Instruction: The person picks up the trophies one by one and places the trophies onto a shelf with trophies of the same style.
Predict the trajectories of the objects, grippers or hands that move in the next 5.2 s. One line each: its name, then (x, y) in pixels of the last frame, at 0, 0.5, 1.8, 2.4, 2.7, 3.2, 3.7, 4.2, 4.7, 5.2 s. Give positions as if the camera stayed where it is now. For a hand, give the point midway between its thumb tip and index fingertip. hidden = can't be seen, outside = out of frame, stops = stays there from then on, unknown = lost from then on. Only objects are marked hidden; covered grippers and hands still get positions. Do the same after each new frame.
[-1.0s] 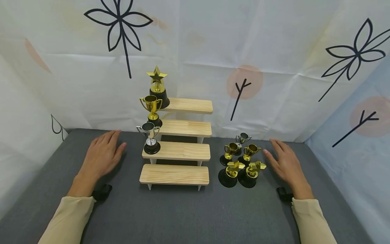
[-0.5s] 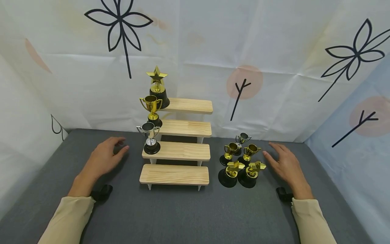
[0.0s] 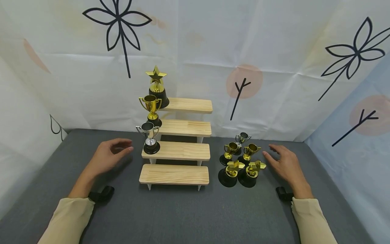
left hand: (130, 146) (135, 154) (142, 173) stops
right hand: (266, 150) (266, 150) (266, 150) (265, 151) (266, 150) (269, 146) (270, 145) (269, 150) (266, 155) (263, 159)

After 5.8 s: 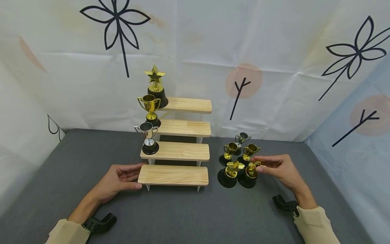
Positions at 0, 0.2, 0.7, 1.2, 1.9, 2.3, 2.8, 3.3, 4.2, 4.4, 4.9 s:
gold star trophy with black base: (251, 173) (251, 172) (251, 172) (251, 172) (253, 170) (254, 169) (258, 168) (263, 162) (267, 147) (264, 141) (254, 129)
right hand: (255, 164) (254, 165) (254, 166) (254, 166) (256, 165) (258, 164) (262, 163) (269, 156) (274, 140) (271, 134) (259, 122)

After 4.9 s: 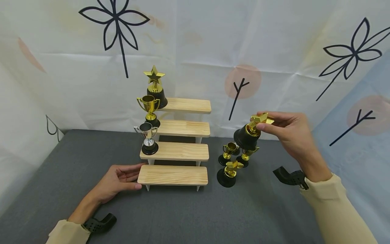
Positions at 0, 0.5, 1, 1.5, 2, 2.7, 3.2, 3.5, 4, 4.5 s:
gold star trophy with black base: (252, 129) (242, 121) (233, 112) (224, 105) (213, 100) (202, 95) (199, 94) (198, 93) (196, 91) (191, 90)
right hand: (258, 122) (247, 111) (236, 101) (226, 93) (213, 89) (201, 82) (198, 81) (197, 80) (195, 79) (190, 77)

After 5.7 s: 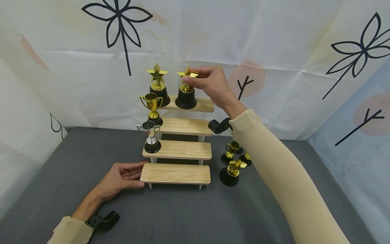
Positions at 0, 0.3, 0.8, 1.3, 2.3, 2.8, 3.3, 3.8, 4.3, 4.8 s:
right hand: (184, 74) (183, 74) (180, 73) (179, 73) (179, 72) (178, 73) (178, 73) (188, 70) (198, 72) (205, 79)

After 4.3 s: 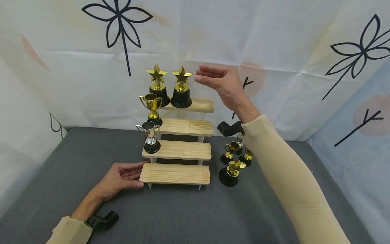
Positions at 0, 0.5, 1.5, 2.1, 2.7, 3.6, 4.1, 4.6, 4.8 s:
right hand: (198, 72) (205, 80) (219, 108) (224, 125) (232, 138) (240, 144) (244, 143) (242, 146) (241, 147)

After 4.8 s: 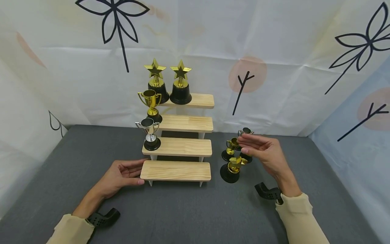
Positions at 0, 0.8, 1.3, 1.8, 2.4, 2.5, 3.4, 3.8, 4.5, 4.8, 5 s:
right hand: (242, 144) (243, 150) (240, 157) (237, 161) (234, 162) (234, 162) (234, 161) (235, 159) (236, 156) stops

